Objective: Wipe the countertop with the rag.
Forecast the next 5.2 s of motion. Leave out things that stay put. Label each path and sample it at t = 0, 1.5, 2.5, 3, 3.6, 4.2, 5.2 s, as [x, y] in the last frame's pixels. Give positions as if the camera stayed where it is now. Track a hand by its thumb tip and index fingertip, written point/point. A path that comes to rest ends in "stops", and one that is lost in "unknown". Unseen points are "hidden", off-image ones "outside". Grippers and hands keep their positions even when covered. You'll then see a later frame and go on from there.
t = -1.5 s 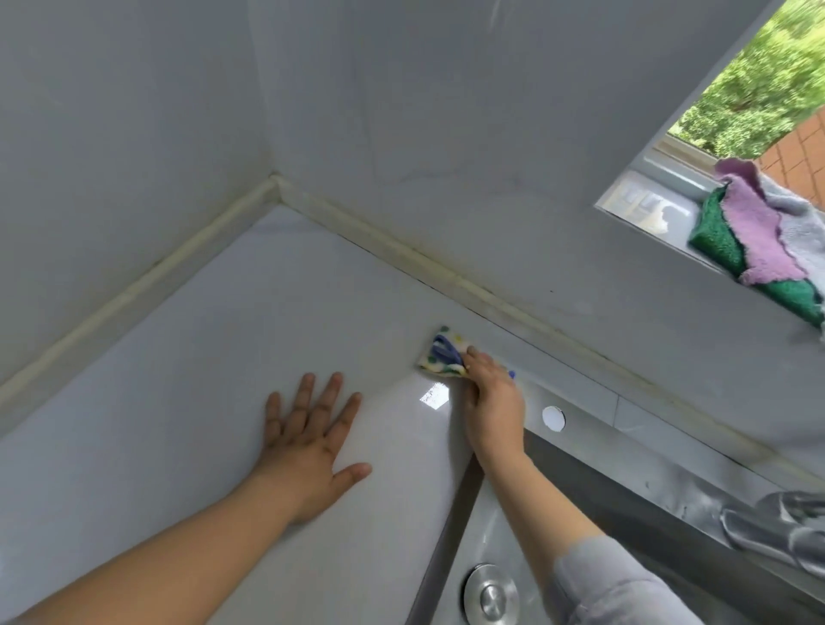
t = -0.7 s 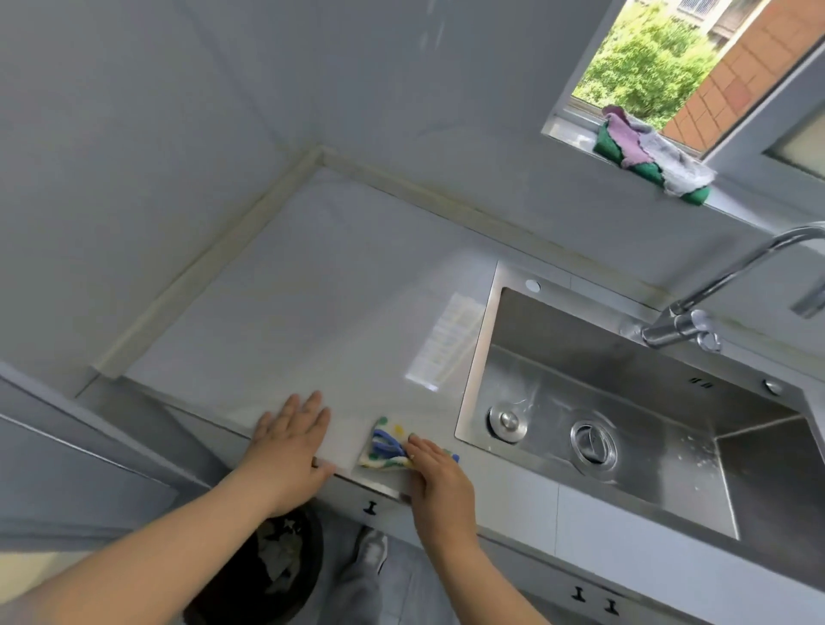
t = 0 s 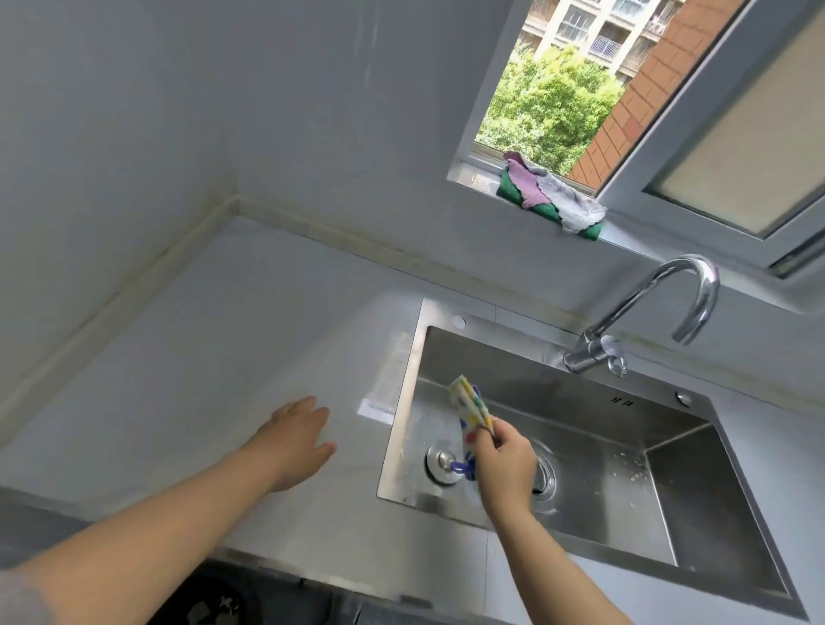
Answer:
multicolored patterned rag: [472, 419] [512, 313] [407, 292] [384, 370] [341, 540] [315, 603] [22, 431]
left hand: [335, 434]/[326, 397] [428, 338]/[423, 305] [371, 353]/[355, 332] [347, 387]/[329, 355] [283, 546]/[273, 482] outside/[185, 560] outside
right hand: [479, 432]/[466, 440] [508, 331]/[511, 319] [426, 314]/[408, 294] [410, 398]/[385, 371] [364, 580]/[341, 538] [333, 606]/[298, 614] outside/[24, 432]

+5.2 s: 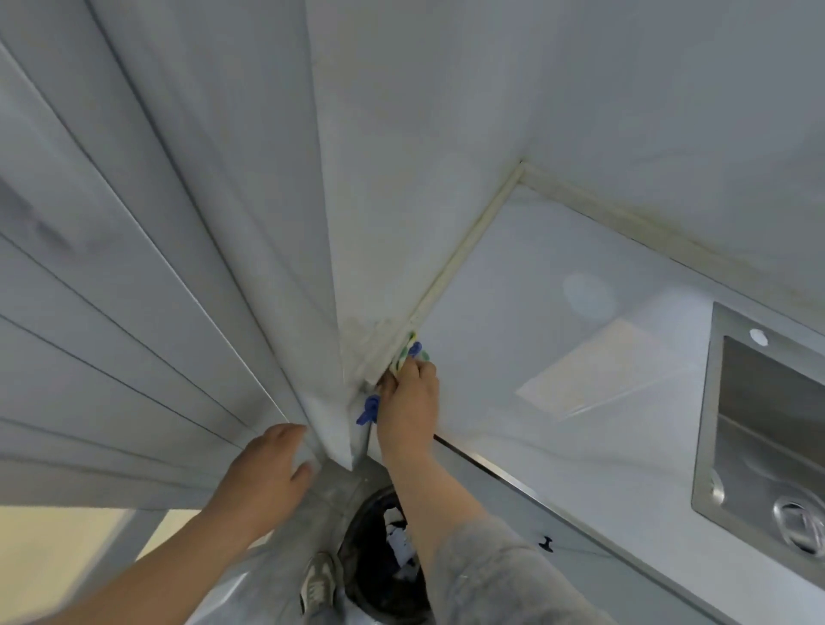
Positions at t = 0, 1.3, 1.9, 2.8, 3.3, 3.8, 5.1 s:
multicolored patterned rag: [405, 361] [658, 506] [704, 509] [779, 557] outside outside outside
left hand: [313, 452]/[306, 416] [609, 505]/[606, 434] [634, 515]/[609, 440] [737, 558]/[728, 492] [752, 570]/[742, 507] outside/[824, 553] outside
right hand: [394, 376]/[401, 361] [656, 508]/[660, 518] [678, 529]/[710, 488] [760, 585]/[786, 537] outside outside outside

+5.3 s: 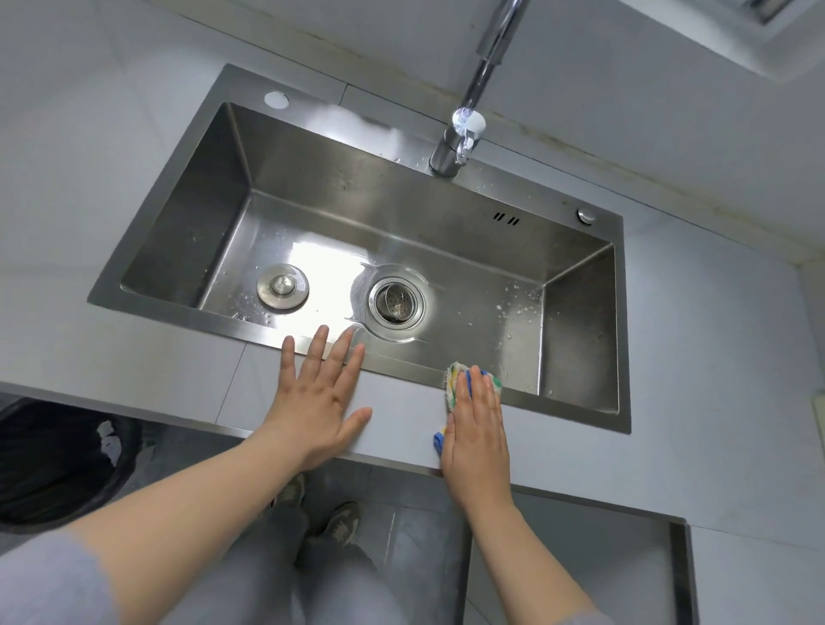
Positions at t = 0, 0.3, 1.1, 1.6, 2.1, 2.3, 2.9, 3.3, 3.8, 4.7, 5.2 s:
multicolored patterned rag: [464, 385] [484, 390] [612, 422] [627, 426] [638, 432] [654, 415] [629, 277] [536, 183] [472, 157] [483, 150] [530, 164]
left hand: [367, 405]/[351, 349] [429, 409]/[416, 354] [559, 434]/[523, 370] [560, 432]/[523, 370] [568, 433]/[524, 375] [553, 413]/[527, 363] [546, 296]/[526, 254] [485, 257]/[462, 212] [434, 254]/[427, 195] [458, 247]/[432, 189] [492, 228]/[476, 193]
right hand: [442, 426]/[467, 372] [466, 423]/[487, 376] [589, 450]/[618, 405] [603, 455]/[633, 410] [645, 456]/[658, 417] [665, 432]/[671, 403] [636, 268]/[640, 257] [543, 174]/[544, 164] [466, 174]/[461, 145] [490, 170]/[474, 138] [532, 188]/[525, 153]

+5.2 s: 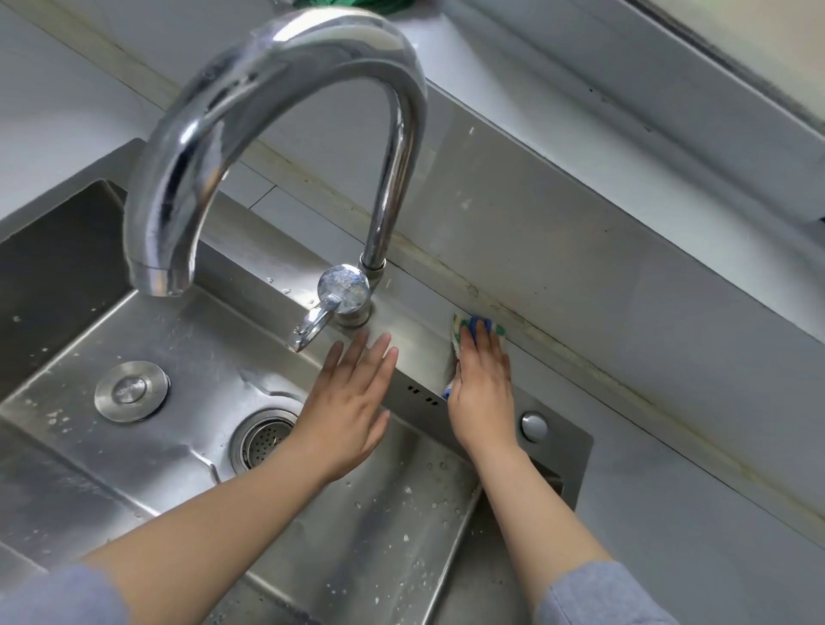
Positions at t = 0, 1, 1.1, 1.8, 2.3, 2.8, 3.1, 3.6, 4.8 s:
multicolored patterned rag: [472, 335] [548, 396] [566, 405] [610, 441] [586, 417] [586, 438] [589, 459] [572, 482] outside
left hand: [384, 412]/[384, 355] [477, 438]/[474, 369] [480, 439]/[475, 368] [539, 473]/[519, 391] [544, 474]/[522, 393] [527, 467]/[517, 391] [526, 468]/[518, 392] [515, 465]/[508, 395] outside
right hand: [466, 367]/[469, 319] [560, 411]/[562, 371] [573, 424]/[579, 382] [631, 485]/[620, 428] [613, 446]/[592, 404] [584, 451]/[587, 435] [602, 448]/[619, 422] [569, 494]/[575, 456] outside

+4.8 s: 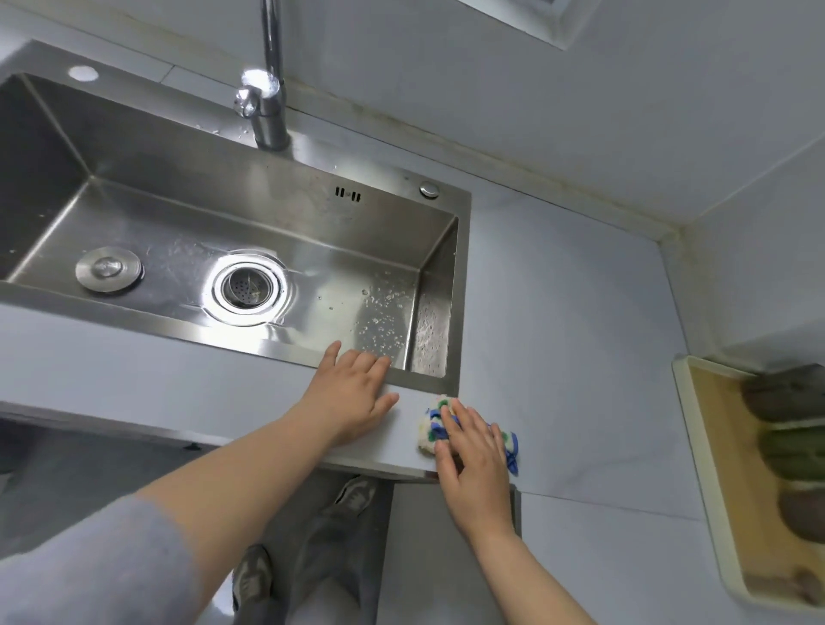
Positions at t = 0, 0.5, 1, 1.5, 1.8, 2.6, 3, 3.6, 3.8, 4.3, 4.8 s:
multicolored patterned rag: [447, 429] [456, 481] [522, 298] [519, 189] [496, 182] [500, 261] [497, 364] [478, 484] [507, 445] [557, 258] [532, 206]
left hand: [401, 387]/[387, 349] [400, 382]/[378, 367] [424, 336]/[396, 339] [476, 240]/[467, 197] [480, 220]/[459, 192] [463, 273]/[453, 238] [439, 382]/[428, 338] [430, 404]/[422, 361] [435, 393]/[417, 368] [484, 282]/[471, 255] [499, 254]/[480, 227]
right hand: [441, 440]/[439, 404] [461, 497]/[448, 464] [524, 308]/[521, 289] [525, 198]/[521, 185] [504, 187]/[500, 183] [497, 267]/[493, 249] [491, 373]/[489, 347] [486, 499]/[478, 467] [521, 459]/[515, 430] [566, 268]/[561, 249] [543, 207]/[534, 200]

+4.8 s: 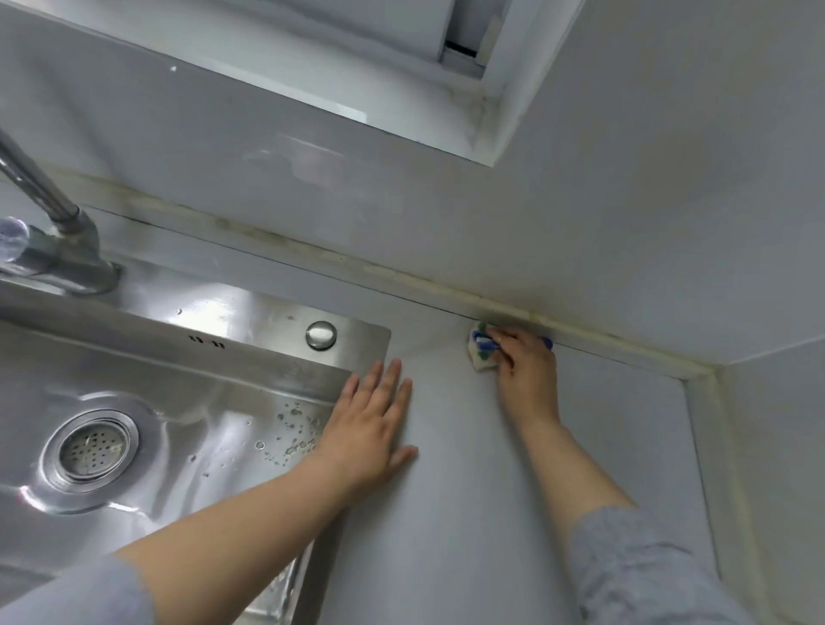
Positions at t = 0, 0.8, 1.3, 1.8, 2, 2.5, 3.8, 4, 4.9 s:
multicolored patterned rag: [486, 345] [454, 512] outside outside outside [527, 398] outside outside outside
left hand: [415, 442]/[401, 384] [391, 529]/[387, 427] outside outside outside/[338, 616] [452, 489]/[436, 414] outside/[408, 595] outside outside
right hand: [500, 351]/[490, 333] [462, 526]/[448, 491] outside outside outside [546, 404]/[528, 383] outside/[477, 622] outside outside

